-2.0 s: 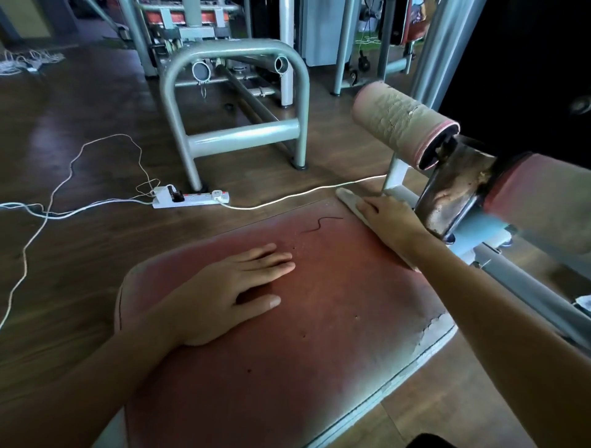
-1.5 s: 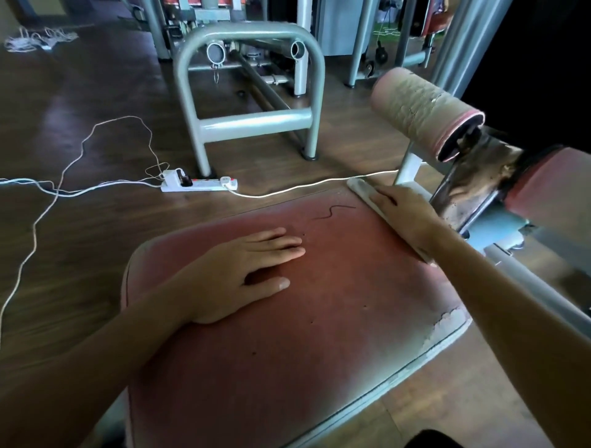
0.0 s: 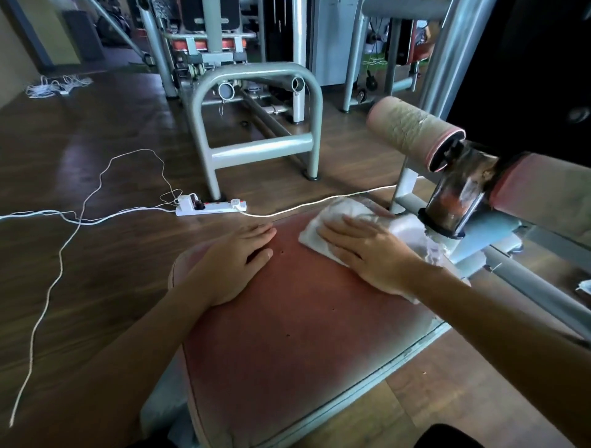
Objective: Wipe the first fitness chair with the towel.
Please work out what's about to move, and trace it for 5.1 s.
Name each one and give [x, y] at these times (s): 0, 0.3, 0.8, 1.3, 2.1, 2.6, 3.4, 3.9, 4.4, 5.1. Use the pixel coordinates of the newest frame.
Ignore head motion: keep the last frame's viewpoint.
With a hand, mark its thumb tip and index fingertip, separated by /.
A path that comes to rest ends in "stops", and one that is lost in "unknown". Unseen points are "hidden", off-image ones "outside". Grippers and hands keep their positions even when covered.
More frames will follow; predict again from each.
light grey towel: [369, 231] [358, 211] [352, 212] [379, 220] [381, 225] [341, 257] [294, 283] [272, 278] [254, 321] [274, 284]
left hand: [270, 247]/[276, 222] [270, 247]/[277, 222] [268, 246]/[277, 223] [268, 245]/[276, 222] [265, 249]/[274, 230] [252, 256]/[279, 240] [250, 246]/[286, 236] [257, 225]/[302, 230] [251, 292]/[305, 284] [270, 284]/[323, 268]
right hand: [336, 247]/[320, 229] [342, 207]/[334, 196] [340, 218]/[330, 201] [336, 220]/[331, 202] [339, 232]/[348, 212] [308, 261]/[330, 237] [266, 279]/[300, 271] [258, 264]/[293, 262] [258, 340]/[284, 333] [267, 333]/[303, 329]

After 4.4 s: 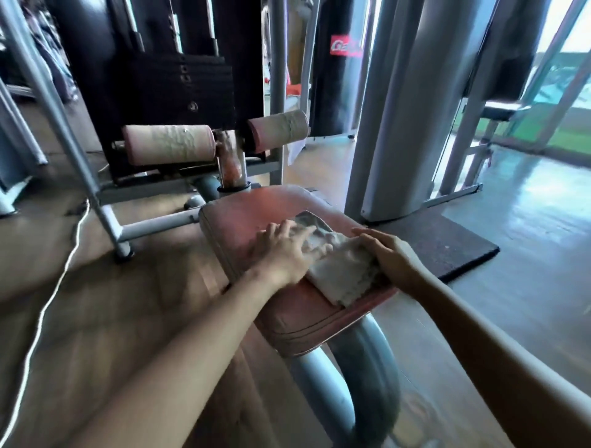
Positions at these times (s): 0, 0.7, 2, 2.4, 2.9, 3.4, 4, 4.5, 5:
light grey towel: [337, 261] [294, 265] [191, 337] [168, 369] [213, 361] [269, 370] [288, 411] [300, 413] [298, 404]
left hand: [328, 247]/[313, 226] [316, 242]/[292, 224] [205, 287]/[207, 268] [168, 327]/[171, 314] [205, 326]/[205, 315] [248, 326]/[240, 300] [261, 361]/[256, 331] [276, 356]/[261, 331] [290, 363]/[261, 336]
right hand: [362, 236]/[350, 232] [349, 245]/[340, 232] [336, 253]/[333, 238] [275, 275]/[268, 253] stops

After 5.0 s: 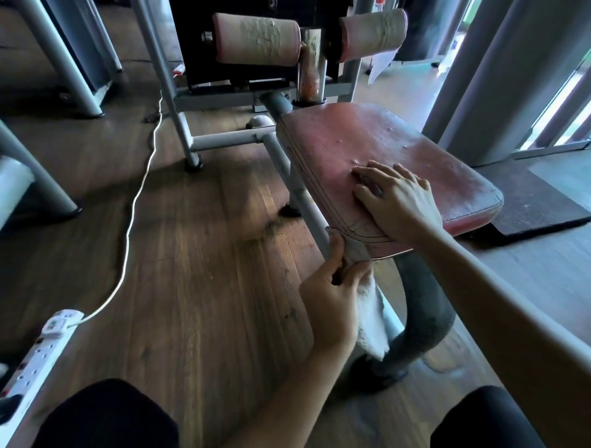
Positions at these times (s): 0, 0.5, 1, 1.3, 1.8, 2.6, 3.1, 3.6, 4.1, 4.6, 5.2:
light grey towel: [367, 297] [346, 273] [307, 184] [319, 205] [307, 192] [296, 178] [298, 183] [290, 170] [292, 179] [289, 167] [295, 177]
left hand: [364, 263]/[338, 237] [329, 243]/[323, 215] [302, 175]/[294, 154] [309, 191]/[301, 173] [303, 182]/[303, 181] [298, 149]/[292, 147] [301, 145]/[297, 153] [295, 136]/[290, 144] [300, 151]/[291, 146] [292, 135]/[295, 144] [297, 137]/[288, 134]
right hand: [357, 181]/[353, 165] [361, 170]/[349, 164] [346, 159]/[339, 138] [345, 159]/[339, 137] [346, 159]/[340, 138] [332, 142]/[328, 123] [333, 141]/[329, 122] [333, 141]/[329, 121] [330, 132]/[334, 135] [331, 135]/[332, 115] [331, 135]/[332, 114]

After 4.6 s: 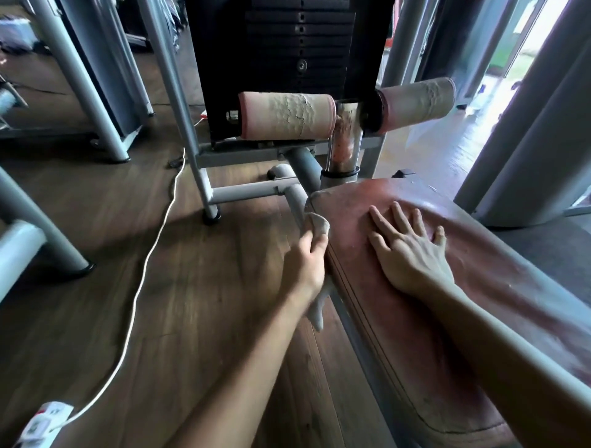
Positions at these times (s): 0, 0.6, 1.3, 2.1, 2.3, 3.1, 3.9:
light grey towel: [319, 263] [327, 274] [330, 273] [372, 275] [398, 276] [469, 292] [464, 289]
left hand: [326, 229]/[327, 232] [331, 231]/[318, 219] [333, 251]/[321, 227] [445, 279]/[455, 268] [450, 300]/[452, 253] [407, 260]/[400, 246] [394, 273]/[399, 247]
right hand: [373, 231]/[374, 204] [374, 232]/[374, 203] [374, 230]/[374, 203] [512, 300]/[503, 264] [517, 300]/[505, 269] [534, 314]/[529, 302] [487, 310]/[473, 290]

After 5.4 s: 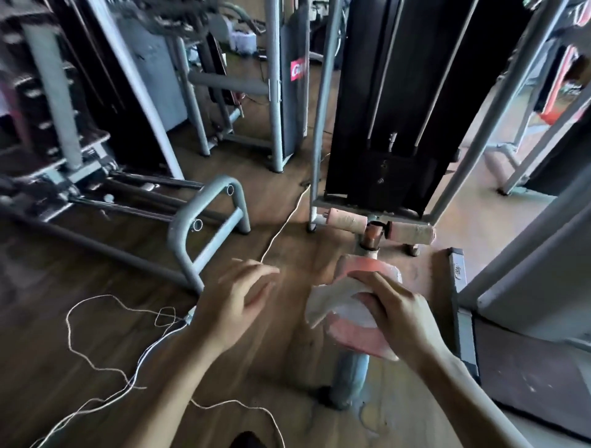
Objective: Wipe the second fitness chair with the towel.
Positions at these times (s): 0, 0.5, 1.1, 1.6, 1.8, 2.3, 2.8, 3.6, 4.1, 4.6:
light grey towel: [340, 301] [231, 283] outside outside outside outside outside outside outside [4, 153]
left hand: [271, 282]/[277, 272] [161, 290]/[170, 281] outside outside outside outside outside outside outside outside/[7, 146]
right hand: [363, 293]/[353, 277] [241, 273]/[236, 263] outside outside outside outside outside outside outside outside/[9, 154]

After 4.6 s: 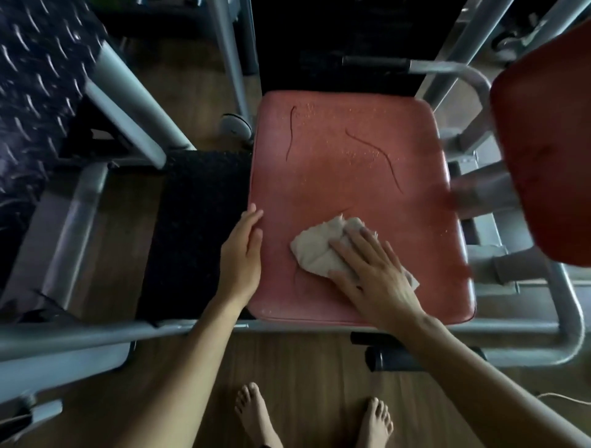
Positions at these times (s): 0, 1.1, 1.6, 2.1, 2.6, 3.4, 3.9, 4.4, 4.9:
light grey towel: [340, 251] [318, 278] [299, 220] [358, 224] [393, 235] [379, 197] [381, 173] [415, 229] [378, 269]
left hand: [256, 228]/[259, 210] [249, 235]/[253, 212] [242, 235]/[238, 211] [293, 220]/[280, 196] [308, 214]/[304, 192] [306, 214]/[304, 190] [305, 212]/[305, 189] [306, 215]/[305, 188] [288, 248]/[298, 220]
right hand: [334, 273]/[332, 242] [307, 301]/[287, 279] [282, 230]/[273, 205] [340, 229]/[339, 201] [379, 251]/[370, 220] [368, 210]/[355, 189] [368, 185]/[362, 159] [403, 243]/[415, 214] [358, 265]/[382, 242]

